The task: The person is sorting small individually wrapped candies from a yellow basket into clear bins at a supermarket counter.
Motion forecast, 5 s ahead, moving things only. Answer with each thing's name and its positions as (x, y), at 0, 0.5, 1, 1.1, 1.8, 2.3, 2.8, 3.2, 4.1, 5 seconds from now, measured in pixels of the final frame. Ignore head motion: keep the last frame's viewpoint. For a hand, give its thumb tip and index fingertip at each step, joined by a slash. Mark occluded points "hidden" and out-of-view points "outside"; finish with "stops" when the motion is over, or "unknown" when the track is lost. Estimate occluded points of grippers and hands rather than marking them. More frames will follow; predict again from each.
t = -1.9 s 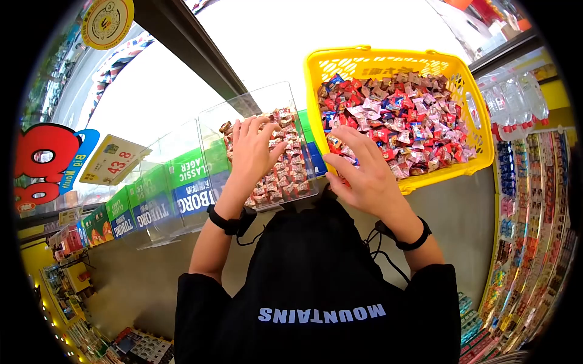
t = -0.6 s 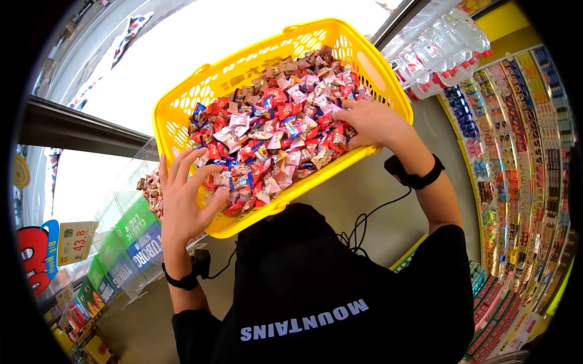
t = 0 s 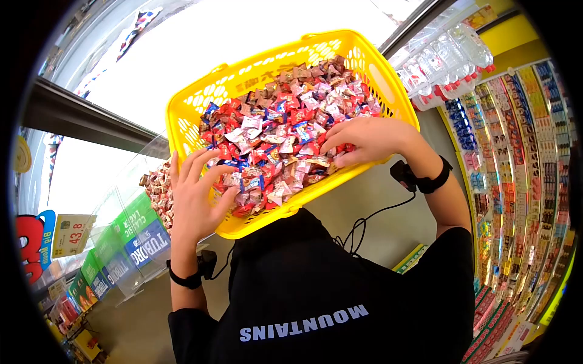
small brown-and-white wrapped candy: hidden hidden hidden hidden hidden hidden hidden (309, 160) (252, 150) (156, 186)
left hand: (232, 189)/(229, 173) (229, 190)/(225, 177) (229, 191)/(225, 175) (228, 193)/(226, 177) (228, 193)/(224, 179) (230, 191)/(226, 178) (229, 192)/(225, 179) (229, 193)/(226, 178) (228, 192)/(225, 172) (157, 195)/(150, 190)
right hand: (339, 169)/(327, 154) (314, 101)/(298, 84) (277, 174)/(247, 152) (280, 174)/(246, 165) (323, 112)/(329, 79) (286, 160)/(266, 124) (275, 198)/(240, 170) (309, 177)/(299, 154) (261, 152)/(260, 144) (253, 187)/(246, 175)

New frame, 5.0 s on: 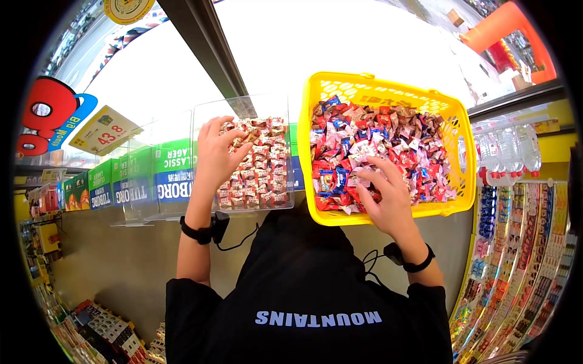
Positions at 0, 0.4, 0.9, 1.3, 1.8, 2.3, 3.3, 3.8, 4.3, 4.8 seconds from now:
small brown-and-white wrapped candy: (250, 137) (277, 143) hidden hidden hidden hidden hidden hidden hidden hidden
small brown-and-white wrapped candy: hidden hidden hidden hidden hidden hidden hidden (320, 224) (225, 183) (215, 152)
left hand: (247, 146)/(241, 138) (275, 148)/(271, 139) (262, 155)/(261, 142) (266, 162)/(266, 149) (274, 159)/(276, 144) (285, 157)/(288, 141) (284, 164)/(289, 147) (266, 175)/(273, 161) (196, 176)/(198, 162) (198, 178)/(201, 160)
right hand: (359, 188)/(360, 176) (364, 187)/(363, 173) (405, 173)/(410, 162) (411, 181)/(404, 165) (410, 184)/(412, 176) (416, 176)/(417, 171) (420, 175)/(424, 171) (335, 223)/(340, 219) (233, 186)/(233, 179) (223, 164)/(219, 157)

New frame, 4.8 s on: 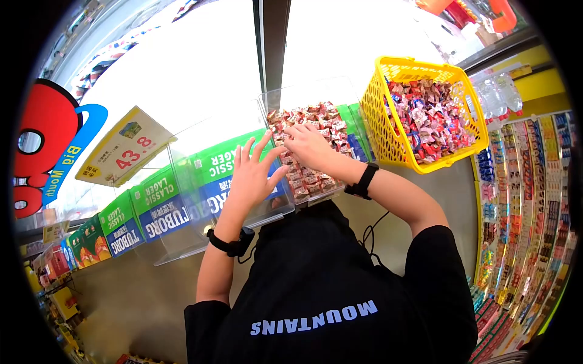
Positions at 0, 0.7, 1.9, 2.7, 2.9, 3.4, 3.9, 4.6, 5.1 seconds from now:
small brown-and-white wrapped candy: hidden hidden hidden hidden (440, 127) (449, 126) (419, 147) (326, 169) (307, 155)
left hand: (285, 168)/(282, 149) (287, 167)/(281, 148) (424, 130)/(423, 115) (421, 130)/(422, 117) (419, 129)/(422, 117) (421, 127)/(423, 113) (417, 146)/(416, 138) (320, 180)/(321, 168) (295, 175)/(297, 162)
right hand: (294, 153)/(288, 147) (358, 175)/(361, 168) (443, 138)/(439, 132) (442, 135)/(437, 133) (445, 138)/(438, 135) (452, 131)/(450, 124) (425, 169)/(426, 153) (335, 174)/(336, 168) (314, 160)/(316, 156)

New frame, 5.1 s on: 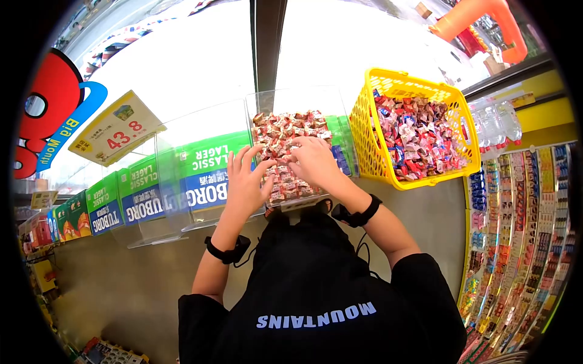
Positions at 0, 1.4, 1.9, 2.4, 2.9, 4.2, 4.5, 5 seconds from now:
left hand: (270, 177)/(273, 165) (404, 172)/(410, 153) (420, 169)/(423, 148) (421, 169)/(425, 149) (420, 170)/(423, 153) (420, 169)/(421, 154) unknown
right hand: (291, 165)/(294, 162) (438, 180)/(443, 174) (459, 182)/(463, 171) (462, 133)/(460, 121) (448, 110)/(445, 106) (442, 131)/(435, 123) (438, 123)/(435, 122) (441, 120)/(439, 120)

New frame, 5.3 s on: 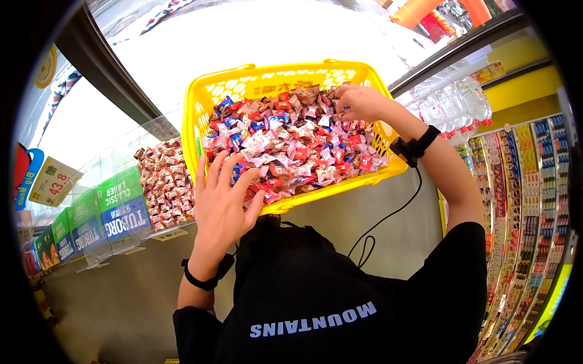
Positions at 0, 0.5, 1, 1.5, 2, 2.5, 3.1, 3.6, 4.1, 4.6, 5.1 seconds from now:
small brown-and-white wrapped candy: hidden hidden hidden hidden hidden (324, 156) (328, 175) (281, 207) (277, 215) (219, 234) (156, 206)
right hand: (342, 121)/(339, 116) (346, 120)/(341, 112) (347, 114)/(346, 111) (326, 128)/(323, 121) (352, 118)/(347, 108) (334, 165)/(315, 153) (332, 176)/(316, 159) (294, 230)/(287, 208) (284, 216)/(286, 197) (232, 231)/(228, 225) (161, 207)/(160, 202)

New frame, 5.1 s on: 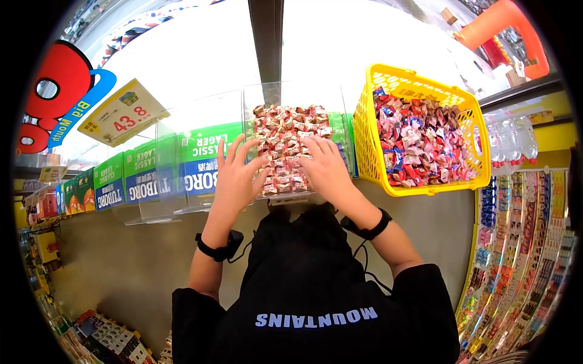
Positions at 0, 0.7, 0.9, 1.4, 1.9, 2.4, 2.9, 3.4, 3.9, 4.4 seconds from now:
small brown-and-white wrapped candy: (297, 167) (297, 143) hidden hidden hidden hidden hidden hidden hidden hidden
left hand: (264, 171)/(266, 164) (265, 164)/(271, 150) (265, 164)/(271, 150) unknown
right hand: (303, 169)/(304, 163) (298, 150)/(301, 145) (290, 158)/(293, 155) (302, 148)/(305, 143) (288, 140)/(288, 131) (293, 139)/(293, 135) (292, 148)/(299, 142) (315, 189)/(318, 178) (377, 196)/(387, 174) (447, 188)/(457, 173)

